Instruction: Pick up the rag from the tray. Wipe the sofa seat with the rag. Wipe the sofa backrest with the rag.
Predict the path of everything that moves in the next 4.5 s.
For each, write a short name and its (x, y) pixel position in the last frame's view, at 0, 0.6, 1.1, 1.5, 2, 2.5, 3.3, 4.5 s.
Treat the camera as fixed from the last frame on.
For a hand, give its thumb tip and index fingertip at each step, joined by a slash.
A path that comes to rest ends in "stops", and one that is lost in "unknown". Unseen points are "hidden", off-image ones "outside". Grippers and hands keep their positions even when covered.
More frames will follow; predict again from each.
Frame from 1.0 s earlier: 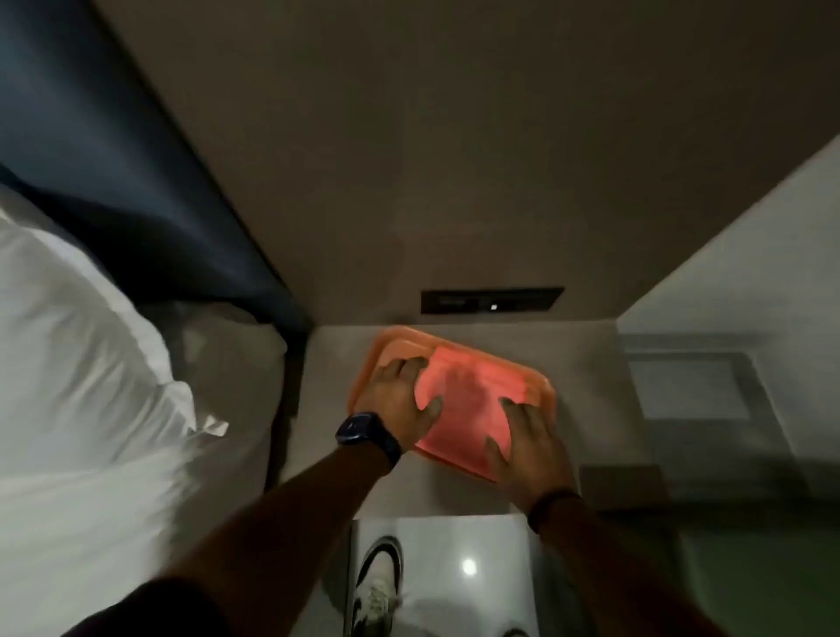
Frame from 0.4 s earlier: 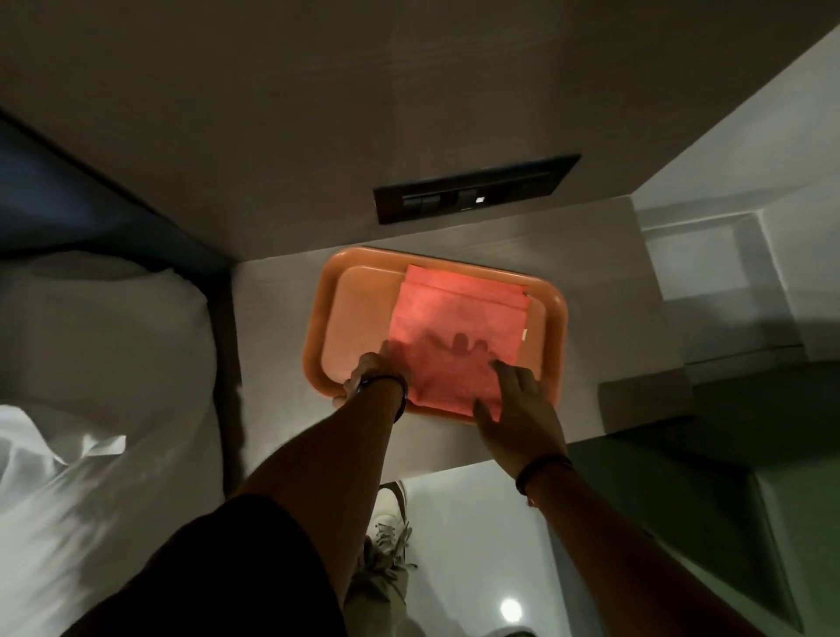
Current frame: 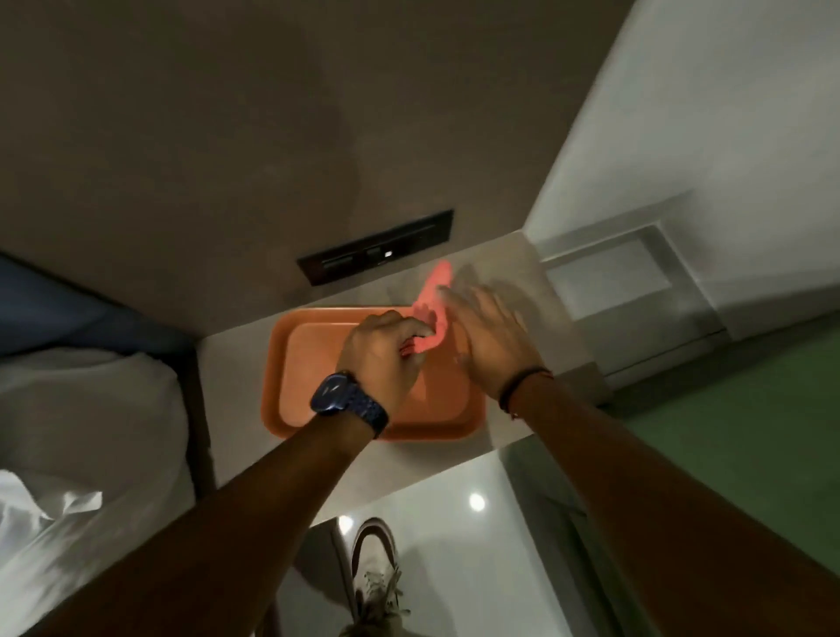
red-orange folded rag: (430, 310) outside outside outside outside outside outside outside
left hand: (417, 353)/(429, 335) outside outside outside outside outside outside outside
right hand: (447, 350)/(440, 288) outside outside outside outside outside outside outside

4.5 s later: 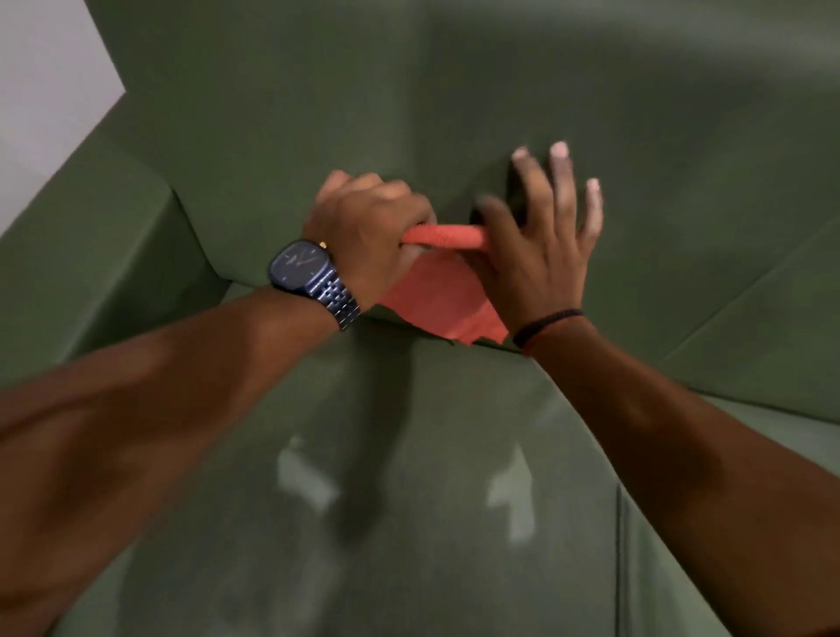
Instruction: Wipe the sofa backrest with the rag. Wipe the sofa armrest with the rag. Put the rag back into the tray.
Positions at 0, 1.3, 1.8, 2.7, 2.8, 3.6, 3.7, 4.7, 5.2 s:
red-orange folded rag: (446, 281) outside outside outside outside outside outside outside outside
left hand: (430, 237)/(419, 228) outside/(711, 615) outside/(715, 614) outside outside outside outside outside unknown
right hand: (475, 229)/(492, 200) outside outside outside outside outside outside outside/(283, 575) outside

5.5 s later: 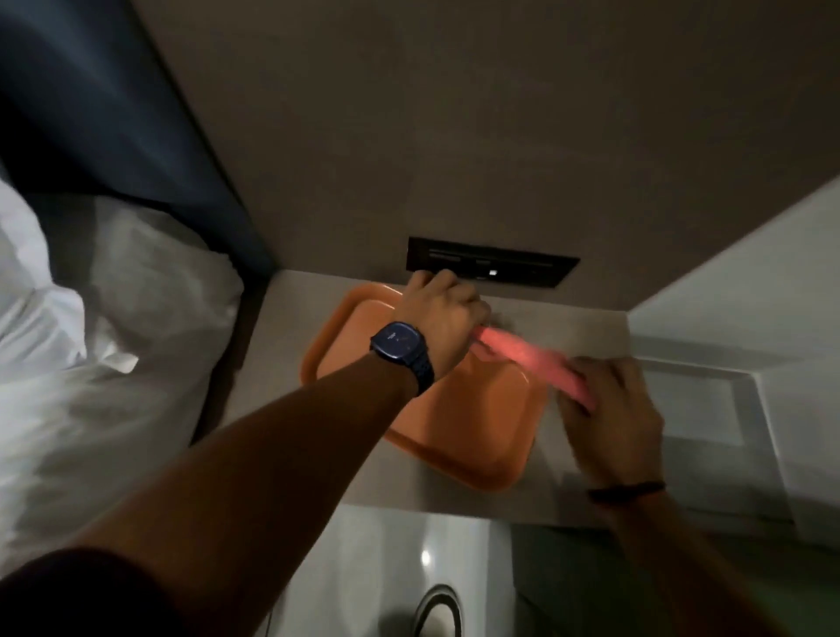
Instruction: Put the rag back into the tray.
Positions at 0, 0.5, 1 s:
red-orange folded rag: (533, 361) (421, 386) (430, 389)
left hand: (480, 314)/(485, 308) (371, 379)/(374, 338) (391, 416)/(361, 352)
right hand: (570, 388)/(574, 368) (388, 399)/(404, 372) (411, 398)/(443, 370)

